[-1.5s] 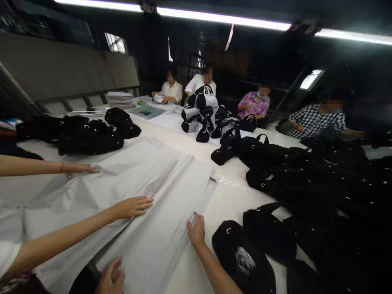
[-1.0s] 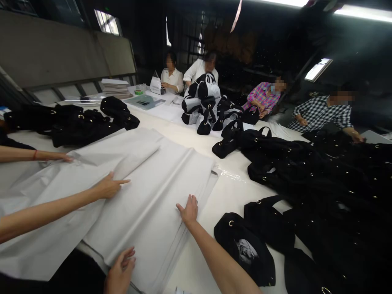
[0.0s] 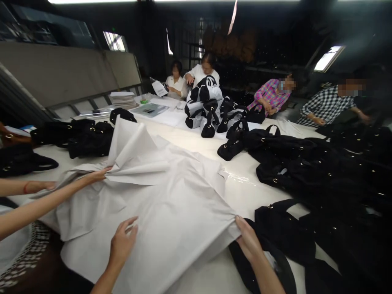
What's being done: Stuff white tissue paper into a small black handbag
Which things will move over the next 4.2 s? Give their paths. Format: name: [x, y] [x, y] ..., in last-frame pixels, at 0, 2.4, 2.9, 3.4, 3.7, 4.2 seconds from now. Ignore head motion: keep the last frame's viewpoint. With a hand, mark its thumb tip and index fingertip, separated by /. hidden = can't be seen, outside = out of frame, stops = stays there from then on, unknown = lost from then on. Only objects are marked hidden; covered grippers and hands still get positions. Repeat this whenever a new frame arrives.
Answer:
white tissue paper sheet: [159, 229] outside [288, 277] outside hidden hidden
right hand: [235, 216]/[232, 213] [260, 232]/[256, 220] [278, 231]/[277, 226] [281, 292]/[273, 262] outside outside

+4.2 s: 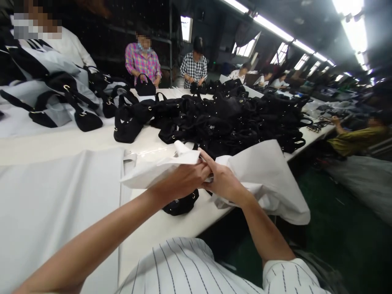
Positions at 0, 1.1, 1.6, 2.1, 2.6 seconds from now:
white tissue paper sheet: [230, 176] [201, 192] [204, 201] [206, 196] [208, 191]
small black handbag: [181, 202] [172, 201] [168, 209] [162, 202] [161, 204]
left hand: [204, 177]/[211, 174] [156, 196]/[159, 184] [152, 194]/[155, 186] [148, 203]/[151, 190] [148, 207]/[148, 193]
right hand: [200, 183]/[200, 151] [175, 192]/[176, 166] [178, 207]/[171, 209] unknown

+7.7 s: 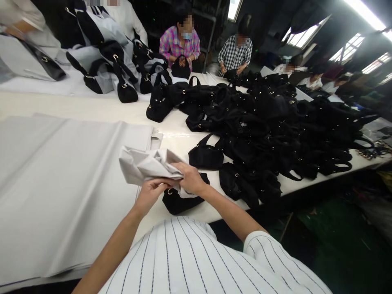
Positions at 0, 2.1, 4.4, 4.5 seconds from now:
white tissue paper sheet: [153, 167] [177, 195] hidden [178, 191]
small black handbag: [184, 198] [186, 178] [169, 183] [171, 181]
left hand: [168, 186]/[170, 185] [164, 179]/[167, 173] [162, 192]/[170, 178] [160, 188]/[164, 174]
right hand: [174, 178]/[169, 163] [184, 191]/[181, 192] unknown

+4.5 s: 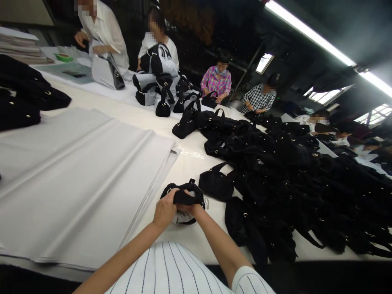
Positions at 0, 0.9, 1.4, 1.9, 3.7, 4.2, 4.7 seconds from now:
white tissue paper sheet: [184, 211] [178, 201] [176, 201] hidden [168, 205] [177, 217] [161, 224]
small black handbag: [183, 198] [186, 198] [184, 202] [182, 201] [175, 210] [180, 216] [174, 219]
left hand: [170, 202]/[178, 189] [170, 193]/[174, 186] [171, 189]/[173, 184] [168, 194]/[170, 186] unknown
right hand: [170, 193]/[171, 195] [176, 195]/[172, 193] [175, 208]/[175, 198] unknown

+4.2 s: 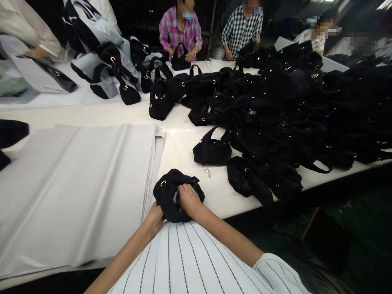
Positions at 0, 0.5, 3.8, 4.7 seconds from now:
white tissue paper sheet: [175, 198] [163, 208] hidden hidden
small black handbag: [178, 195] [175, 199] [166, 206] [167, 207]
right hand: [182, 194]/[179, 191] [173, 202]/[172, 200] unknown

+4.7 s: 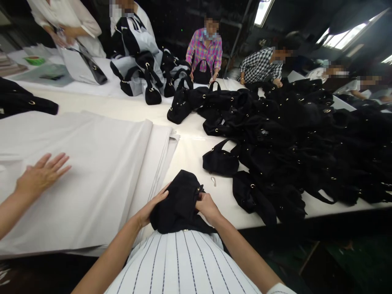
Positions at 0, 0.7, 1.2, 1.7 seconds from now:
small black handbag: [179, 204] [186, 184] [188, 186] [200, 195]
left hand: [168, 191]/[173, 182] [110, 170]/[133, 167] [97, 174]/[118, 175] [162, 182]/[169, 184]

